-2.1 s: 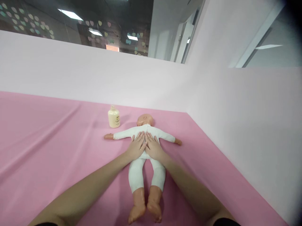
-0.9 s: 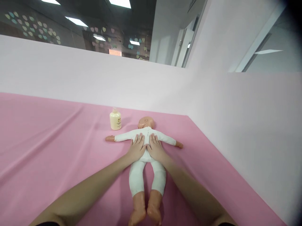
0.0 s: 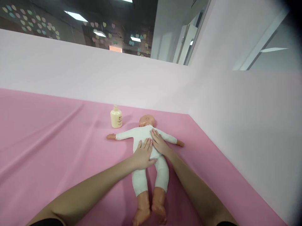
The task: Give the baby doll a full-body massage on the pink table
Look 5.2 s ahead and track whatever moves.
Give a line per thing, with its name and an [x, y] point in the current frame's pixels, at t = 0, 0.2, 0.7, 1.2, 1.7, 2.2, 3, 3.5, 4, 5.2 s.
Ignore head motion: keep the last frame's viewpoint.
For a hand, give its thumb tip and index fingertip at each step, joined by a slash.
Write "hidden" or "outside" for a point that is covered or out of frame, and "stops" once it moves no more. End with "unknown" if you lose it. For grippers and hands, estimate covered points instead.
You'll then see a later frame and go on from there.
left hand: [157, 160]/[152, 142] [157, 162]/[154, 143] [157, 166]/[156, 145] [148, 142]/[148, 134] [138, 136]/[135, 130] [134, 135]/[133, 131] [148, 147]/[148, 142] [150, 151]/[148, 151] [149, 148]/[149, 150] [147, 146]/[148, 147]
right hand: [152, 140]/[151, 131] [153, 139]/[152, 131] [151, 137]/[146, 131] [156, 136]/[157, 129] [161, 136]/[161, 131] [163, 136]/[163, 133] [152, 144]/[149, 140] [148, 149]/[152, 148] [149, 148]/[151, 148] [149, 146]/[150, 146]

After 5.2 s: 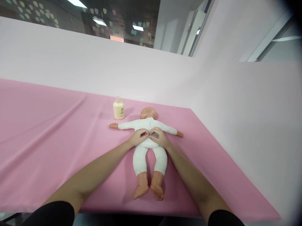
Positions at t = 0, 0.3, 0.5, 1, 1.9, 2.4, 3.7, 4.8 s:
left hand: [148, 135]/[148, 137] [147, 135]/[148, 136] [147, 135]/[148, 136] [147, 134]/[146, 134] [148, 132]/[149, 134] [148, 132]/[149, 129] [146, 129]/[149, 128] [146, 130]/[151, 127]
right hand: [150, 136]/[151, 136] [150, 136]/[151, 135] [150, 135]/[151, 135] [152, 134]/[151, 133] [153, 132]/[152, 129] [153, 132]/[152, 132] [155, 131]/[152, 127] [155, 134]/[150, 131]

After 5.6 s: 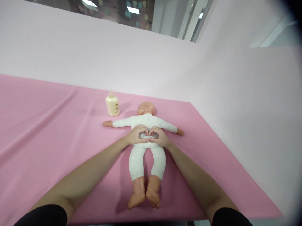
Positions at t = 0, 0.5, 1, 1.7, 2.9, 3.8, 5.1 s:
left hand: [150, 141]/[147, 136] [147, 131]/[146, 130] [146, 130]/[146, 131] [146, 130]/[147, 130] [144, 128]/[146, 122] [149, 139]/[147, 136] [144, 129]/[142, 132]
right hand: [147, 139]/[149, 137] [149, 133]/[149, 131] [150, 132]/[149, 132] [152, 130]/[150, 127] [153, 129]/[153, 121] [150, 137]/[150, 134] [154, 130]/[155, 132]

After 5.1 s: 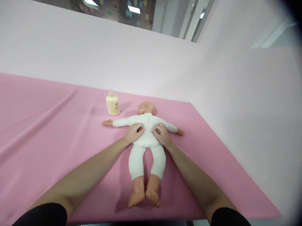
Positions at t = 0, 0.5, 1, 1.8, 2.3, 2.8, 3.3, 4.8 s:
left hand: [144, 129]/[142, 131] [142, 128]/[144, 128] [142, 128]/[144, 121] [141, 127]/[144, 122] [141, 127]/[144, 122] [141, 127]/[144, 122] [148, 140]/[143, 142] [143, 129]/[139, 135]
right hand: [153, 130]/[155, 132] [154, 130]/[152, 128] [154, 129]/[152, 125] [155, 128]/[154, 128] [156, 128]/[153, 124] [156, 128]/[154, 121] [151, 137]/[155, 140] [155, 129]/[156, 134]

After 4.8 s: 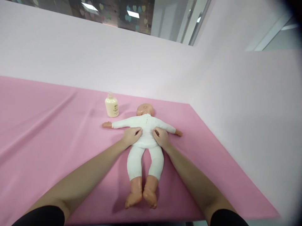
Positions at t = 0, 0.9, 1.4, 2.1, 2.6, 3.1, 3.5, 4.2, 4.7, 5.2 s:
left hand: [142, 131]/[138, 136] [140, 129]/[139, 133] [139, 129]/[139, 130] [139, 130]/[142, 125] [140, 130]/[143, 122] [140, 129]/[141, 120] [138, 127]/[140, 121] [134, 126]/[134, 131] [134, 127]/[133, 130] [134, 128]/[130, 129]
right hand: [154, 131]/[155, 135] [154, 130]/[154, 131] [154, 130]/[153, 126] [154, 130]/[153, 123] [152, 132]/[151, 123] [153, 130]/[151, 123] [157, 128]/[155, 127] [159, 128]/[158, 132] [158, 128]/[156, 132] [157, 128]/[155, 129]

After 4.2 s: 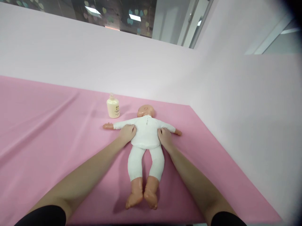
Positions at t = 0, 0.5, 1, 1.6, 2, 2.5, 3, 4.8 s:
left hand: [135, 127]/[135, 132] [135, 128]/[134, 131] [135, 129]/[131, 130] [136, 127]/[135, 128] [138, 123]/[140, 123] [136, 121]/[141, 123] [138, 122]/[143, 125] [139, 123]/[144, 126]
right hand: [159, 129]/[158, 133] [159, 129]/[157, 133] [158, 129]/[155, 130] [156, 130]/[158, 134] [155, 129]/[156, 129] [157, 128]/[153, 127] [156, 128]/[152, 126] unknown

